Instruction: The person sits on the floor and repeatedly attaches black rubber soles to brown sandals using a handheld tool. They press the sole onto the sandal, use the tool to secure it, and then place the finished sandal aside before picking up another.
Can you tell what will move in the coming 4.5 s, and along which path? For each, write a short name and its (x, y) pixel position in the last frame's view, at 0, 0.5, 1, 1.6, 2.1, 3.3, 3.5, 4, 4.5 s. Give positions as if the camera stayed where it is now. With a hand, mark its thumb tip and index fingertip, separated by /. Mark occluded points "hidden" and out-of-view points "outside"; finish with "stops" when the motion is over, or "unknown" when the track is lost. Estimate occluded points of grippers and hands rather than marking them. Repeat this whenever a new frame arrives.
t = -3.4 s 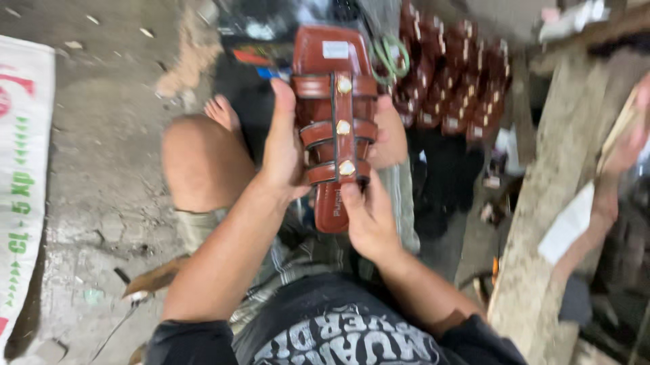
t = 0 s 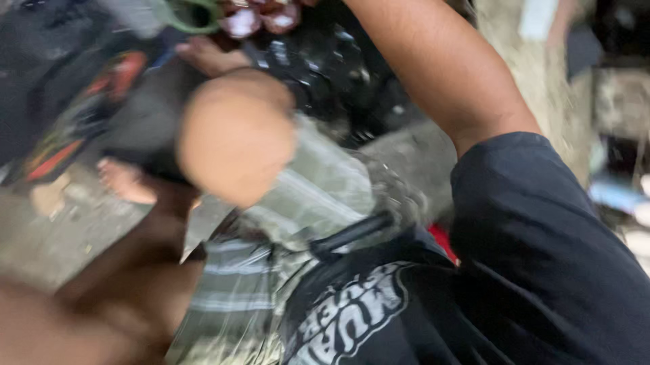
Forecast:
black rubber sole: hidden hidden hidden (45, 39) outside outside outside outside outside
black rubber sole: hidden hidden (350, 153) outside (21, 117) outside stops

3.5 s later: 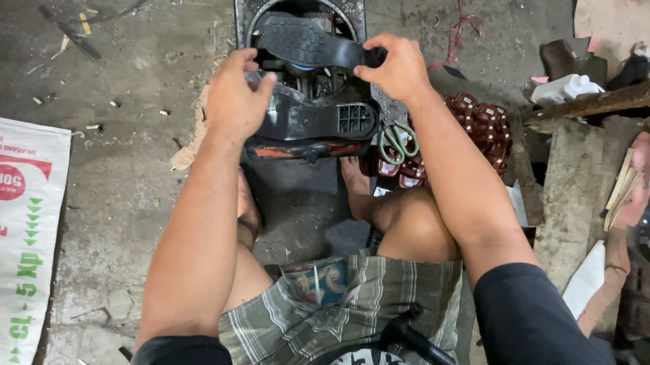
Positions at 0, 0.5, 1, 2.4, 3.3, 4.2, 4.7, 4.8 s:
black rubber sole: (313, 46) (332, 75) (275, 48) (349, 91) (424, 235) stops
black rubber sole: (311, 116) (311, 116) (311, 116) (311, 116) (311, 101) stops
brown strappy sandal: hidden hidden hidden (440, 231) (307, 23) (338, 32) (359, 244) (367, 282)
left hand: (272, 81)/(253, 56) (291, 118)/(286, 90) (265, 98)/(246, 69) (409, 220)/(468, 205) (347, 150)/(327, 108) (337, 116)/(299, 71) (342, 203)/(336, 164) (352, 235)/(350, 201)
right hand: (360, 72)/(371, 47) (371, 85)/(373, 51) (455, 34)/(481, 14) (472, 297)/(489, 260) (315, 14)/(317, 4) (357, 27)/(358, 3) (415, 221)/(411, 197) (439, 237)/(443, 216)

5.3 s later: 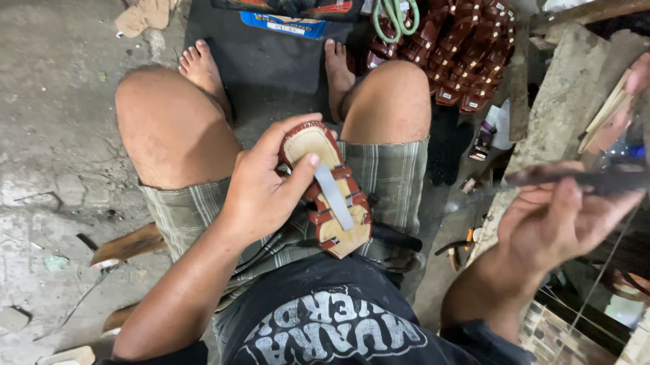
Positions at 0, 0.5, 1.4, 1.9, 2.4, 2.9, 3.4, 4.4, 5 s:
black rubber sole: (569, 182) (373, 247) (363, 247) (353, 252) (358, 190) (379, 197) (372, 196) (374, 222) (320, 208)
brown strappy sandal: (328, 191) (331, 203) (323, 200) (322, 206) (354, 143) (362, 160) (360, 163) (365, 191) (361, 163)
left hand: (315, 158)/(314, 116) (302, 205)/(337, 150) (336, 225)/(343, 161) (348, 222)/(346, 167) (274, 195)/(248, 141) (349, 218)/(335, 200) (346, 211)/(326, 183) (371, 226)/(369, 193) (338, 179)/(334, 167)
right hand: (560, 177)/(605, 160) (384, 225)/(379, 196) (371, 223)/(373, 192) (367, 221)/(365, 182) (432, 201)/(437, 186) (403, 170)/(404, 153) (408, 162)/(418, 153) (385, 217)/(394, 198) (393, 172)/(397, 164)

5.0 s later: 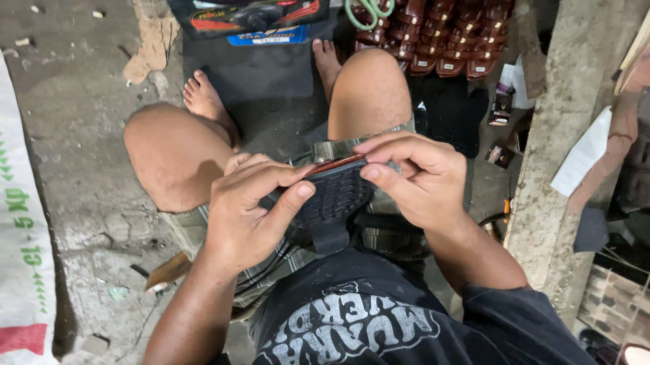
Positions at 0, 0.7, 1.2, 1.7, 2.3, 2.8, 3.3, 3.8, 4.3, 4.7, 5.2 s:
black rubber sole: (333, 203) (310, 188) (344, 148) (313, 152) (346, 154) (349, 142) (414, 210) (331, 194) (294, 154) (288, 156) (306, 158)
brown strappy sandal: (333, 165) (317, 138) (344, 168) (302, 169) (345, 162) (338, 156) (418, 283) (323, 253) (301, 181) (285, 172) (327, 174)
left hand: (310, 187)/(305, 175) (280, 146)/(279, 138) (329, 184)/(313, 149) (359, 165)/(361, 152) (348, 164)/(344, 154) (346, 153)/(340, 142) (412, 259)/(423, 225) (323, 260)/(289, 222) (289, 194)/(258, 161) (300, 181)/(261, 158) (301, 183)/(278, 175)
right hand: (370, 166)/(374, 157) (369, 167)/(364, 139) (370, 166)/(380, 131) (370, 167)/(375, 140) (388, 169)/(381, 142) (398, 148)/(388, 127) (451, 300)/(461, 242) (340, 261)/(321, 214) (305, 183)/(296, 153) (297, 170)/(289, 149) (305, 183)/(308, 170)

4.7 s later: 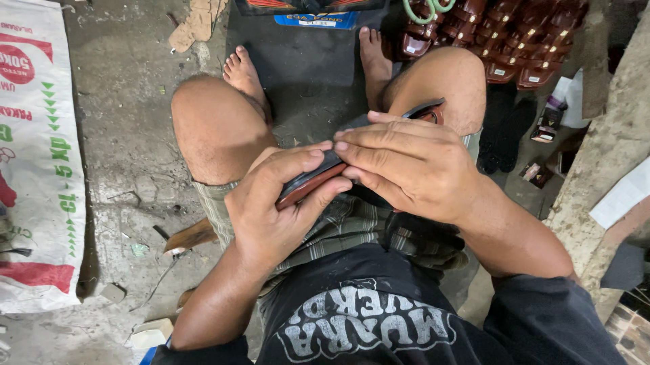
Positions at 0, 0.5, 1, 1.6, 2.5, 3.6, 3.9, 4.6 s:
black rubber sole: (340, 157) (360, 162) (368, 164) hidden hidden (340, 204) stops
brown strappy sandal: (335, 174) (380, 182) (381, 188) (359, 83) (345, 181) (317, 202) (322, 200) (326, 205)
black hammer: (428, 234) (428, 234) (428, 234) (428, 234) (428, 234) (428, 234) (406, 206) (404, 254)
left hand: (349, 184)/(314, 157) (351, 188)/(330, 178) (316, 220)/(327, 187) (346, 193)/(329, 173) (337, 173)/(342, 155) (342, 216)/(300, 124) (344, 220)/(320, 144) (348, 258)/(331, 160)
right hand: (347, 173)/(343, 150) (354, 187)/(359, 175) (349, 203)/(356, 188) (383, 176)/(374, 130) (349, 228)/(348, 190) (365, 261)/(360, 208) (419, 226)/(387, 202) (374, 259)/(376, 251)

